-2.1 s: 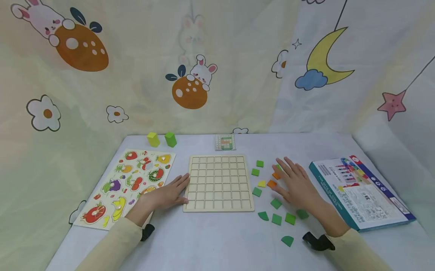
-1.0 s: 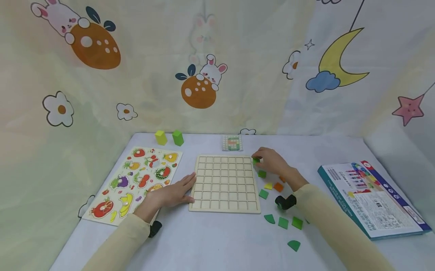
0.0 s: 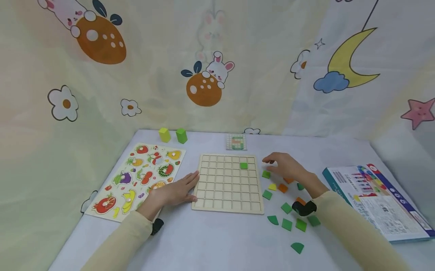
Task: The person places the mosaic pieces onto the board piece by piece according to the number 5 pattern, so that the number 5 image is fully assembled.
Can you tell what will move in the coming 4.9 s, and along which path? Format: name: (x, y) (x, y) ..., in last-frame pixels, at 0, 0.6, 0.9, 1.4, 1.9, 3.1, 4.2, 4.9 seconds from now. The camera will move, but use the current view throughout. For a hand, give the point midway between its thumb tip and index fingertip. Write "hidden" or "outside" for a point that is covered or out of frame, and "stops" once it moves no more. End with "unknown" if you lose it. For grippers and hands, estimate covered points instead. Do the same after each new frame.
light green square tile: (266, 174) (266, 174) (252, 166) (236, 165) stops
light green square tile: (289, 171) (289, 171) (289, 171) (289, 171) (289, 171) (284, 168) (228, 164) (228, 165)
right hand: (266, 166) (265, 174) (252, 166) (234, 165) (235, 164) (285, 168) (227, 165) (243, 165)

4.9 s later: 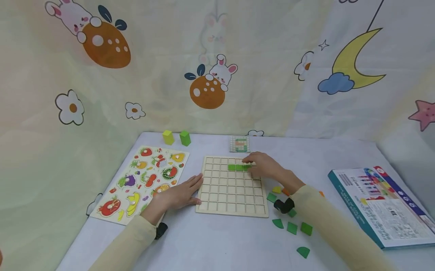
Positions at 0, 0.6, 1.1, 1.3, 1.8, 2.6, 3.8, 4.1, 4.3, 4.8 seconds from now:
dark green quarter-circle tile: (307, 189) (307, 188) (302, 187) (301, 187) (302, 188) (300, 191) (223, 166) stops
right hand: (247, 167) (306, 190) (303, 190) (301, 190) (302, 189) (301, 192) (222, 165) (222, 167) (222, 167) (251, 165)

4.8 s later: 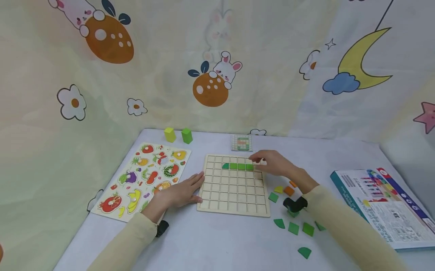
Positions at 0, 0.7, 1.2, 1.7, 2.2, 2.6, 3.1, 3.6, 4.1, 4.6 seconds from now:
orange square tile: (293, 184) (295, 181) (276, 174) (231, 171) (225, 171) stops
orange square tile: (289, 190) (289, 190) (289, 190) (289, 190) (289, 190) (289, 190) (289, 190) (289, 190) (290, 188) (257, 175)
right hand: (254, 164) (295, 183) (276, 174) (228, 171) (223, 172) (223, 172) (229, 170) (283, 183) (291, 190) (258, 176)

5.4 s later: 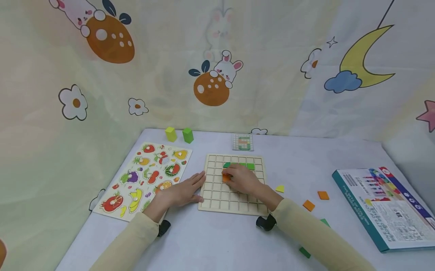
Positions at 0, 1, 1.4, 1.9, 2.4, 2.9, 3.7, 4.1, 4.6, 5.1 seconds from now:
orange square tile: (323, 195) (323, 195) (323, 194) (287, 179) (236, 178) stops
orange square tile: (309, 205) (309, 205) (309, 205) (309, 205) (309, 205) (309, 205) (309, 205) (310, 202) (292, 190) (244, 179)
right hand: (225, 179) (312, 193) (322, 197) (286, 180) (234, 179) (233, 180) (301, 195) (307, 204) (290, 190) (242, 179)

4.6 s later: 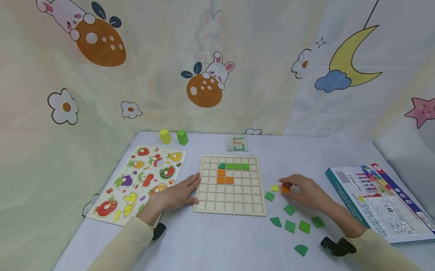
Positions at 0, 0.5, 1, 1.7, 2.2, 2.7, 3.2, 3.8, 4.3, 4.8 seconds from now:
orange square tile: (285, 189) (238, 180) stops
yellow quarter-circle tile: (275, 188) (275, 188) (275, 188) (275, 188) (274, 188) (272, 188) (263, 182) (245, 181) stops
right hand: (284, 189) (236, 180) (235, 181) (269, 180) (274, 189) (273, 188) (263, 182) (245, 180) (253, 182) (272, 198)

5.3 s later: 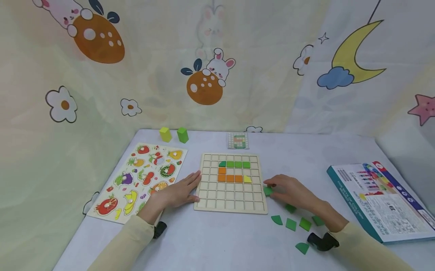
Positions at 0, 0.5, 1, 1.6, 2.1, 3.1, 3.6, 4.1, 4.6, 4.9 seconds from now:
green square tile: (268, 191) (249, 187) stops
green square tile: (290, 208) (290, 208) (290, 208) (290, 208) (286, 204) (248, 195) stops
right hand: (269, 191) (249, 188) (251, 186) (289, 205) (287, 205) (250, 196) (259, 190) (295, 189) (316, 222) (306, 224)

